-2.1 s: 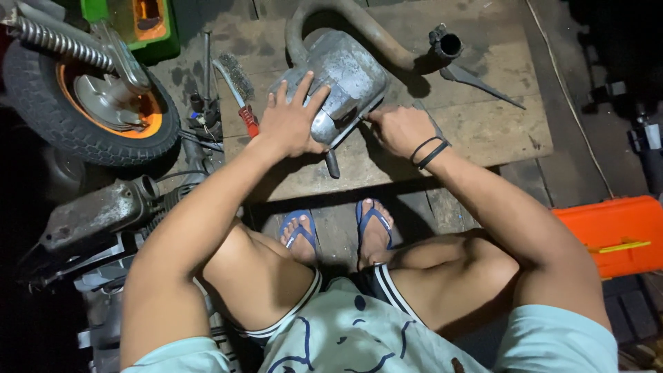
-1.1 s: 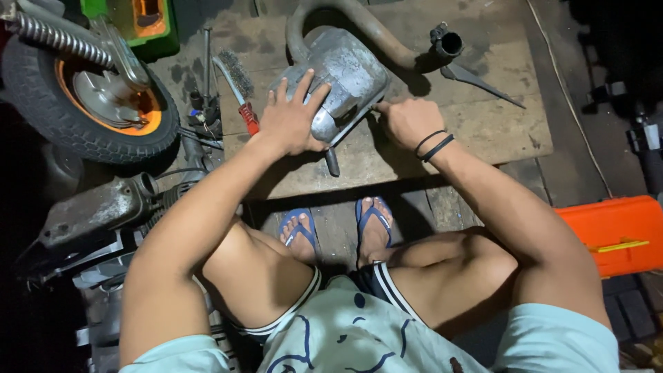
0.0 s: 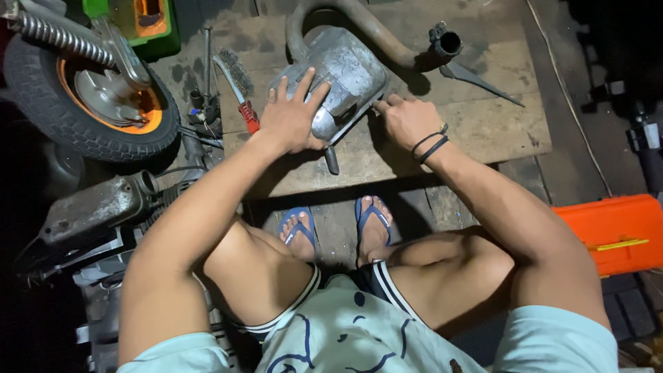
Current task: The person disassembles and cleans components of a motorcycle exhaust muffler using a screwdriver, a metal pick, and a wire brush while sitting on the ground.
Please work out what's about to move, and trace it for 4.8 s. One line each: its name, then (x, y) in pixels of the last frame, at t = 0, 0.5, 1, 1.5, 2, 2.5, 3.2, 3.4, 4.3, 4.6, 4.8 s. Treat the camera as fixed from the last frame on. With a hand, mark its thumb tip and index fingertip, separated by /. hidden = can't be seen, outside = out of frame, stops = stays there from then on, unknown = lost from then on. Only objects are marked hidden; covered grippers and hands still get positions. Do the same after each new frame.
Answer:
yellow-handled screwdriver: (377, 110) hidden hidden hidden (355, 133) (357, 126) (353, 131) (357, 128) (356, 128) (358, 129) (348, 132)
right hand: (391, 114)/(376, 104) (389, 116)/(376, 99) (383, 120)/(380, 113) (369, 133)/(374, 128) (355, 132)/(365, 142) (361, 126)/(359, 127) (355, 133)/(361, 137) (359, 130)/(365, 137) (358, 132)/(369, 129) (360, 132)/(373, 135) (353, 138)/(364, 138)

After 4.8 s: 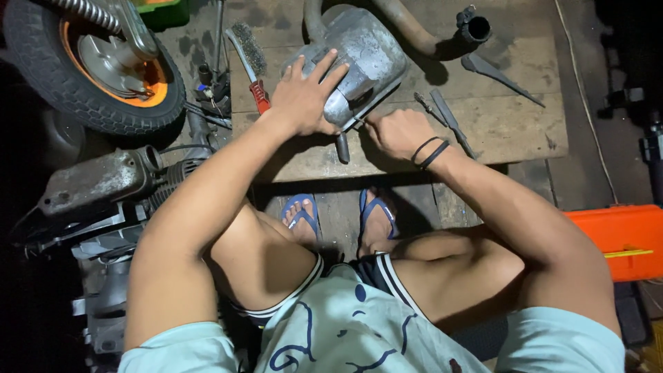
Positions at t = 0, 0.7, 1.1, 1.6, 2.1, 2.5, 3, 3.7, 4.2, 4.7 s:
yellow-handled screwdriver: (363, 120) (372, 116) (366, 117) (367, 118) (368, 116) (364, 122) (362, 123) (369, 116) (362, 124) (354, 132)
right hand: (367, 126)/(379, 127) (372, 118)/(384, 123) (368, 123)/(378, 124) (369, 122)/(381, 126) (369, 120)/(379, 126) (365, 127)/(378, 131) (365, 127)/(377, 131) (373, 120)/(385, 126) (388, 110)/(394, 108) (356, 138)/(369, 138)

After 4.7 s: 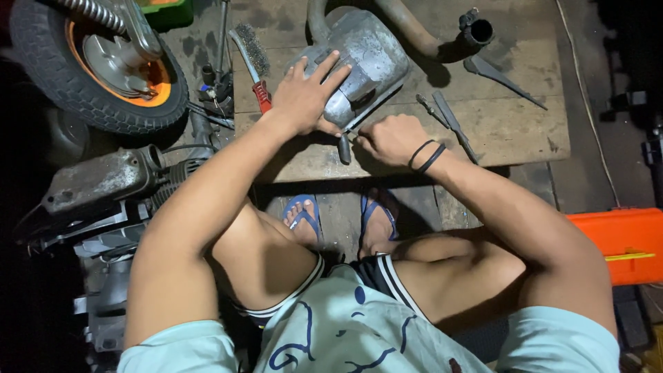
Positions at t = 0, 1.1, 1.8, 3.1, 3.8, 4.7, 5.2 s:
yellow-handled screwdriver: (356, 134) (454, 95) hidden (475, 126) stops
small dark metal scraping tool: (430, 109) (430, 109) (430, 109) (376, 109) (372, 124) (393, 109) (392, 112)
left hand: (338, 139)/(348, 65) (325, 141)/(347, 65) (326, 144)/(349, 65) (361, 108)/(347, 89) (359, 108)/(346, 86) (355, 110)/(347, 83) (352, 113)/(347, 83)
right hand: (358, 139)/(371, 139) (471, 103)/(467, 105) (445, 102)/(460, 99) (404, 113)/(396, 103) (386, 126)/(396, 120) (402, 104)/(412, 106) (399, 103)/(412, 108)

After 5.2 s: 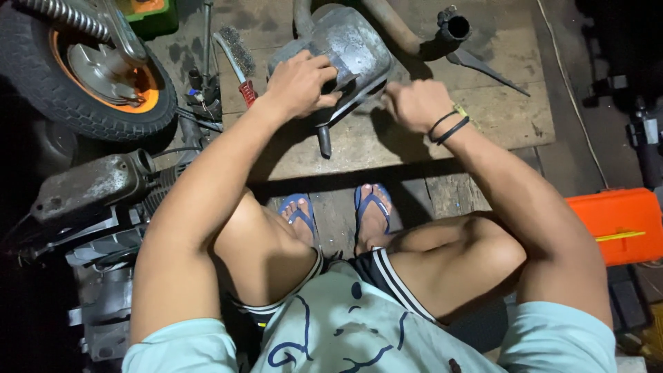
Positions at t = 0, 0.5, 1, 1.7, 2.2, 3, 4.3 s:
small dark metal scraping tool: (377, 103) (399, 80) (391, 80) (375, 93) (393, 92) (422, 89) (427, 91)
left hand: (338, 107)/(332, 77) (339, 102)/(332, 77) (340, 105)/(332, 79) (340, 107)/(334, 79) (343, 105)/(332, 83) (343, 104)/(335, 80) (351, 92)/(346, 76)
right hand: (384, 94)/(397, 99) (407, 79)/(417, 85) (388, 78)/(404, 82) (380, 91)/(400, 93) (426, 70)/(421, 72) (418, 93)/(441, 92) (429, 95)/(446, 89)

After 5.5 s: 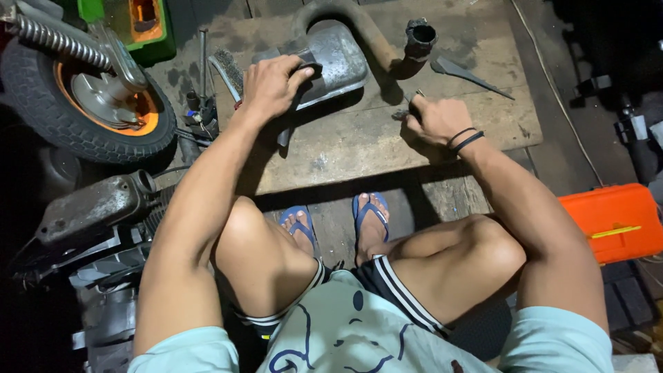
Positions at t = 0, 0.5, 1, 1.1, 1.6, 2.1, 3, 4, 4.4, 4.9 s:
gray metal exhaust muffler with curved pipe: (323, 64) (321, 63) (321, 65) (320, 62) (317, 61) (312, 57) (307, 62) stops
small dark metal scraping tool: (401, 116) (391, 119) (350, 99) (348, 81) (337, 80) (323, 61) (322, 64) (319, 72) (320, 71) (322, 62)
left hand: (312, 71)/(305, 66) (308, 69)/(304, 66) (309, 70)/(305, 66) (310, 73)/(306, 71) (309, 74)/(304, 71) (307, 73)/(302, 74) (304, 94)/(298, 89) (300, 105)/(294, 93) stops
right hand: (407, 115)/(422, 109) (396, 123)/(407, 114) (358, 104)/(361, 97) (347, 86)/(359, 86) (335, 87)/(342, 82) (328, 63)/(327, 54) (324, 69)/(327, 60) (331, 71)/(323, 69) (330, 75)/(322, 69) (330, 77)/(325, 57)

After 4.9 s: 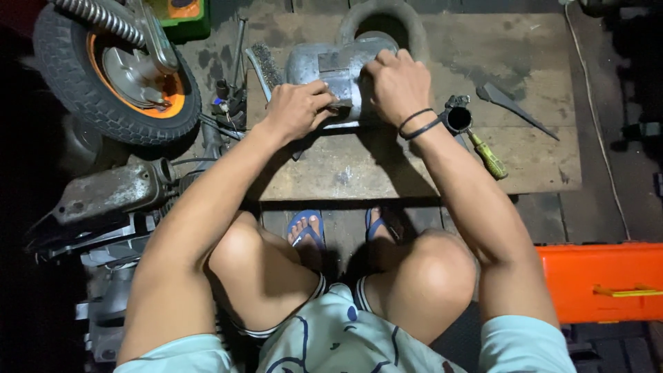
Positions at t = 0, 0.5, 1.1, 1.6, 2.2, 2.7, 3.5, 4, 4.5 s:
small dark metal scraping tool: (366, 74) (365, 87) (364, 74) (366, 73) (363, 90) (358, 108) (362, 116) stops
right hand: (372, 91)/(371, 69) (366, 86)/(375, 84) (366, 78)/(372, 77) (380, 82)/(374, 72) (370, 92)/(373, 95) (370, 105)/(371, 108) (364, 118)/(370, 119) stops

